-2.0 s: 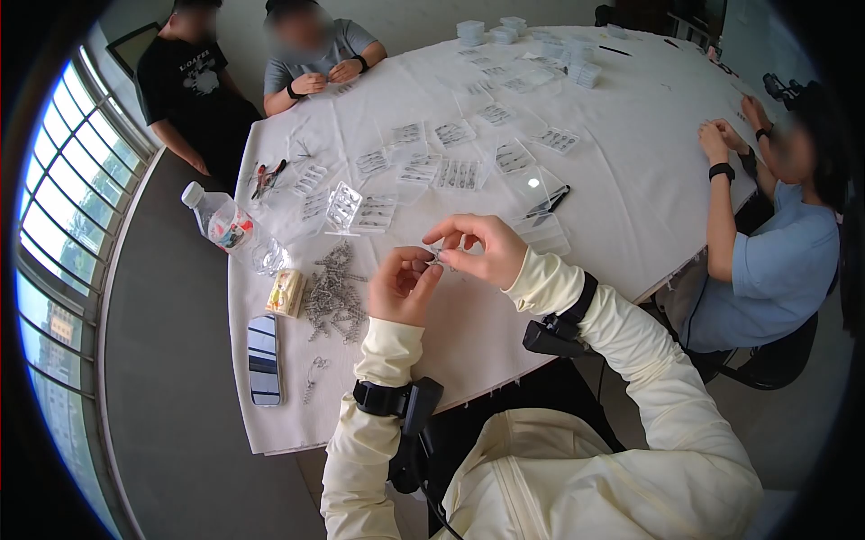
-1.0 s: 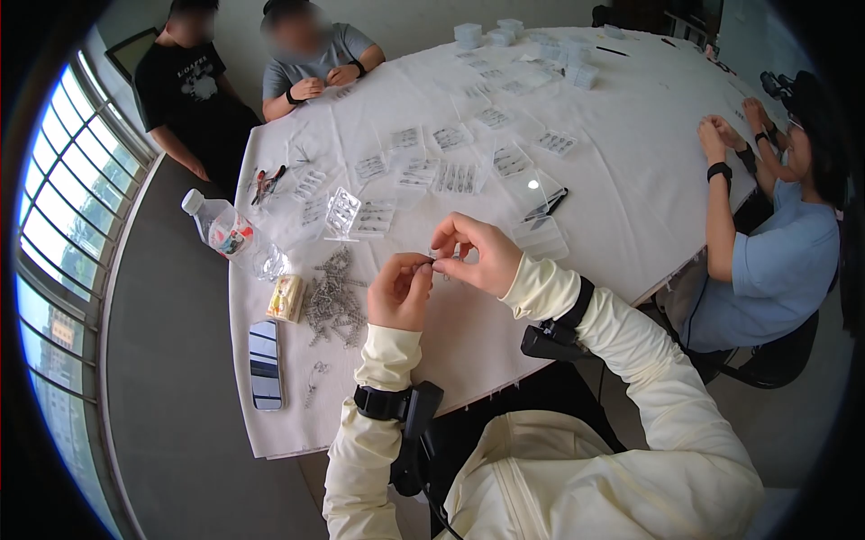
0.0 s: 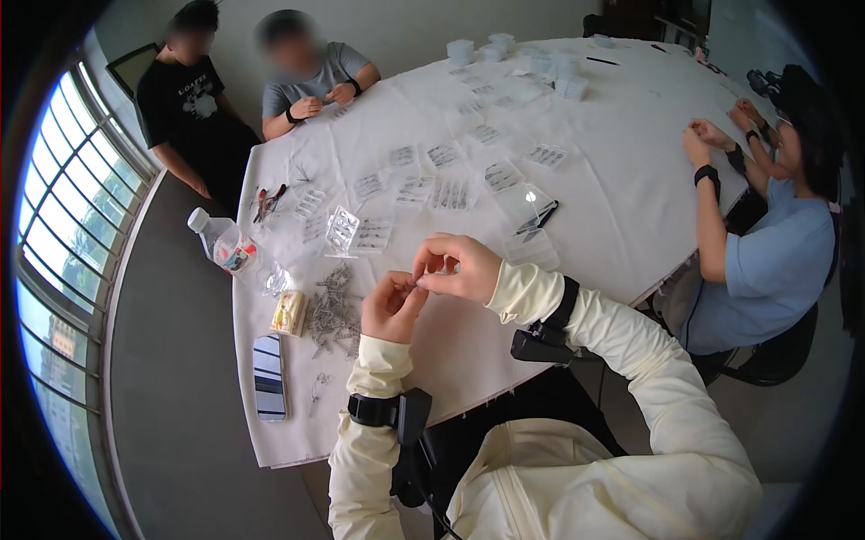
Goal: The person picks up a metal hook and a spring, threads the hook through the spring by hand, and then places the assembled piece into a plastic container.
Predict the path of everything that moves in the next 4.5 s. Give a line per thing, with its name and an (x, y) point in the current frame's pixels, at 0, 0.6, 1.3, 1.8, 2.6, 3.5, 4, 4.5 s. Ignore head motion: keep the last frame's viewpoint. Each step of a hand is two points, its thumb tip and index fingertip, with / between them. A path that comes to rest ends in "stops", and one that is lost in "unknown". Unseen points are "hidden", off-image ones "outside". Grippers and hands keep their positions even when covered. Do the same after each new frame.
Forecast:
thin metal hook: (418, 283) (428, 263) (418, 272) (425, 281) (426, 281) (427, 281) (422, 274) (424, 275)
left hand: (424, 288)/(421, 283) (408, 278)/(405, 276) (416, 278)/(415, 278) stops
right hand: (424, 284)/(422, 277) (431, 264)/(411, 245) (422, 274)/(419, 265) (420, 269)/(421, 266) (426, 274)/(427, 270) stops

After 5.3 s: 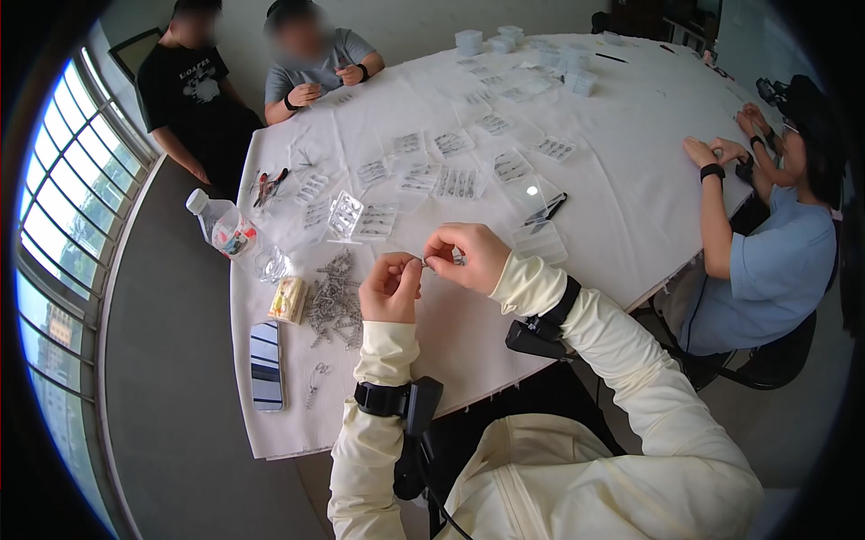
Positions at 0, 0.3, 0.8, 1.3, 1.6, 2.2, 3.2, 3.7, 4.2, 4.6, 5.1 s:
thin metal hook: (426, 262) (424, 259) (425, 257) (432, 264) (428, 262) (434, 264) (435, 267) stops

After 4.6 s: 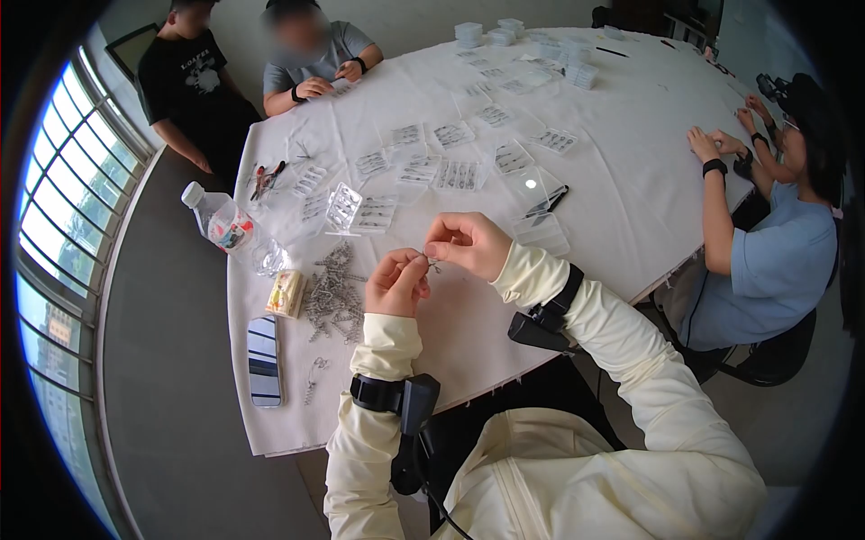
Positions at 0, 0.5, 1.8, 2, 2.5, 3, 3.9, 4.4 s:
small metal coil spring: (426, 258) (428, 259) (429, 260) (429, 261) (426, 260) (408, 257) stops
thin metal hook: (434, 265) (438, 263) (437, 264) (437, 265) (433, 264) (414, 262) stops
left hand: (420, 259)/(421, 256) (422, 259)/(425, 254) (425, 262)/(427, 257) (424, 261)/(425, 258) (420, 261)/(423, 259) (396, 254)/(399, 250) stops
right hand: (427, 252)/(429, 252) (429, 249)/(429, 252) (431, 250)/(432, 248) (431, 251)/(434, 251) (428, 254)/(428, 251) (427, 274)/(417, 269) (427, 266)/(418, 265) (427, 259)/(419, 269)

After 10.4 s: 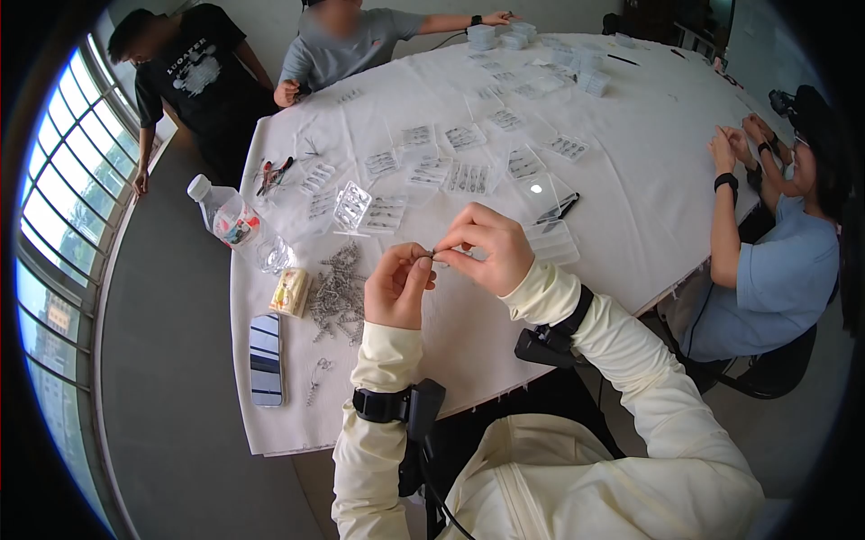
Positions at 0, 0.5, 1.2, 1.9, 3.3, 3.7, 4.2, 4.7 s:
left hand: (426, 261)/(426, 255) (422, 264)/(426, 261) (416, 262)/(423, 261) (401, 262)/(412, 254) (413, 261)/(419, 260) stops
right hand: (445, 258)/(445, 248) (443, 264)/(440, 250) (445, 249)/(445, 258) (437, 273)/(424, 253) (444, 255)/(440, 249) stops

